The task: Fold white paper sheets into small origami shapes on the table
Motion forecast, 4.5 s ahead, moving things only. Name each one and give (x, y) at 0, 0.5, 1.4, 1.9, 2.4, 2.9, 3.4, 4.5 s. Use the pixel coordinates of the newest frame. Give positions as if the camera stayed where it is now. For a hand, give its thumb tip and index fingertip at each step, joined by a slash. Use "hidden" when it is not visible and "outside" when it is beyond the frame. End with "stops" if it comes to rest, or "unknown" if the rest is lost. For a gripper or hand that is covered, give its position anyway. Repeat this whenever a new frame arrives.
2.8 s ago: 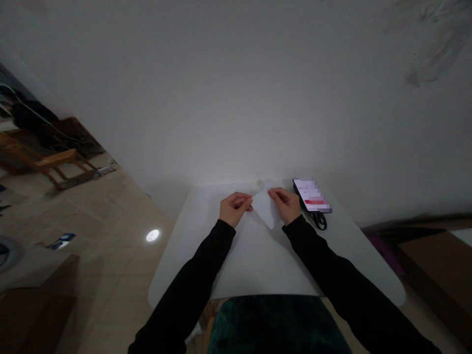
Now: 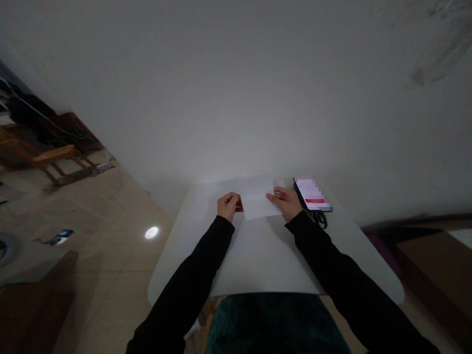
folded white paper: (260, 197) (260, 194) (258, 216) (257, 211) (261, 212) (264, 213) (266, 209) (261, 215)
left hand: (240, 198)/(239, 201) (247, 196)/(245, 195) (254, 202)/(251, 188) (250, 196)/(247, 191) (252, 197)/(250, 194) (253, 198)/(252, 196) (256, 200)/(251, 193) (253, 198)/(252, 203)
right hand: (267, 194)/(267, 192) (269, 193)/(269, 190) (259, 202)/(259, 201) (264, 195)/(264, 194) (267, 192)/(268, 192) (269, 192)/(270, 192) (273, 188)/(273, 189) (260, 200)/(258, 203)

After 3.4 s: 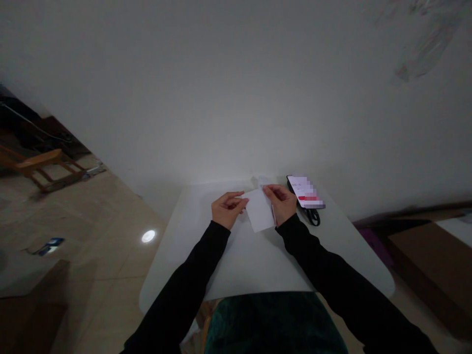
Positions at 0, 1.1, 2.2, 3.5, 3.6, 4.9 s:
folded white paper: (259, 210) (253, 216) (247, 216) (249, 212) (250, 212) (251, 218)
left hand: (248, 201)/(243, 194) (245, 200)/(245, 204) (239, 196)/(245, 198) (249, 208)/(251, 205) (248, 208)/(251, 205) (247, 206)/(247, 207)
right hand: (265, 188)/(265, 190) (252, 201)/(251, 204) (250, 206)/(250, 208) (251, 206)/(247, 205) (252, 206)/(247, 205) (250, 205)/(251, 206)

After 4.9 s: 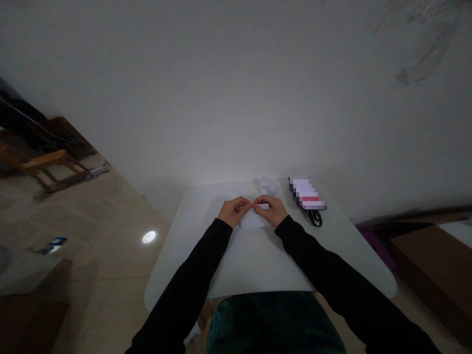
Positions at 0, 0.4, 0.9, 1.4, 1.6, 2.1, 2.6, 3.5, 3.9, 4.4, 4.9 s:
folded white paper: (254, 217) (250, 213) (257, 201) (258, 202) (259, 204) (257, 207) (257, 209) (256, 209) (255, 233) (258, 247) (256, 242)
left hand: (250, 205)/(250, 207) (248, 202)/(248, 199) (247, 203)/(246, 205) (246, 201)/(248, 193) (247, 202)/(248, 195) (244, 204)/(252, 197) (245, 207)/(251, 197) (248, 205)/(237, 184) (247, 243)/(249, 228) (247, 265)/(256, 262) (253, 258)/(251, 267)
right hand: (253, 205)/(254, 206) (259, 198)/(256, 200) (269, 190)/(266, 191) (267, 191)/(264, 192) (266, 191)/(263, 192) (263, 193)/(260, 194) (262, 194)/(260, 195) (259, 233)/(250, 216) (275, 260)/(260, 256) (278, 262)/(270, 262) (270, 245)/(272, 250)

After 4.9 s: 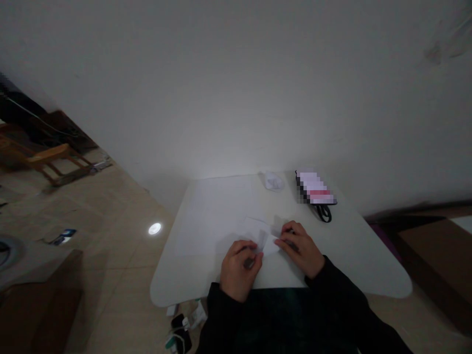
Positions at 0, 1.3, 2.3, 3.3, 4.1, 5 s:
left hand: (260, 254)/(257, 264) (263, 259)/(267, 254) (260, 255)/(266, 256) (260, 257)/(270, 249) stops
right hand: (277, 241)/(279, 247) (268, 234)/(277, 242) (267, 234)/(277, 241) (268, 234)/(277, 242) (275, 262)/(270, 251) (274, 264)/(266, 251)

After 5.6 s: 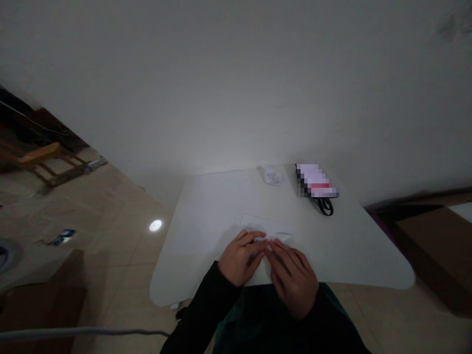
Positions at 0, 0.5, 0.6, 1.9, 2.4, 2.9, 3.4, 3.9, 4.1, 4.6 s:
folded white paper: (265, 233) (266, 232) (266, 232) (270, 234) (270, 236) (266, 237) (259, 244) (263, 239) stops
left hand: (263, 253)/(271, 248) (264, 255)/(273, 246) (263, 254)/(272, 245) (264, 254)/(270, 246) (252, 249)/(271, 246) (259, 256)/(271, 248) (231, 257)/(255, 256) (256, 253)/(259, 252) (258, 246)/(254, 248) (260, 246)/(253, 244)
right hand: (276, 265)/(265, 251) (276, 266)/(265, 250) (276, 265)/(265, 251) (299, 251)/(294, 238) (275, 267)/(268, 253) (280, 268)/(265, 252) (292, 257)/(272, 247) (288, 258)/(270, 248) (286, 261)/(269, 249) (285, 266)/(267, 253)

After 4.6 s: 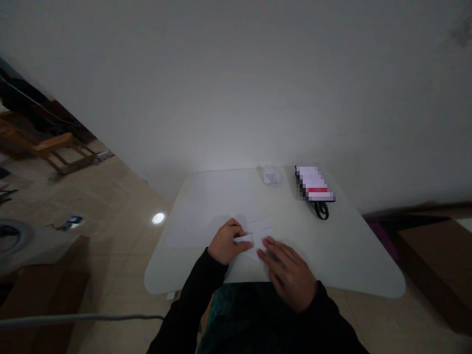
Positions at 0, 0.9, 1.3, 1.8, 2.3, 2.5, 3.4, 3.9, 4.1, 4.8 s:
left hand: (251, 245)/(245, 243) (251, 238)/(245, 236) (250, 238)/(246, 237) (249, 238)/(246, 237) (247, 235)/(246, 237) (247, 236)/(246, 237) (252, 276)/(258, 261) (250, 281)/(260, 265) (250, 282)/(261, 265) (260, 284)/(260, 263)
right hand: (274, 266)/(258, 252) (274, 269)/(255, 255) (273, 270)/(255, 254) (271, 271)/(254, 253) (268, 252)/(252, 252) (268, 252)/(253, 251) (264, 255)/(250, 251) stops

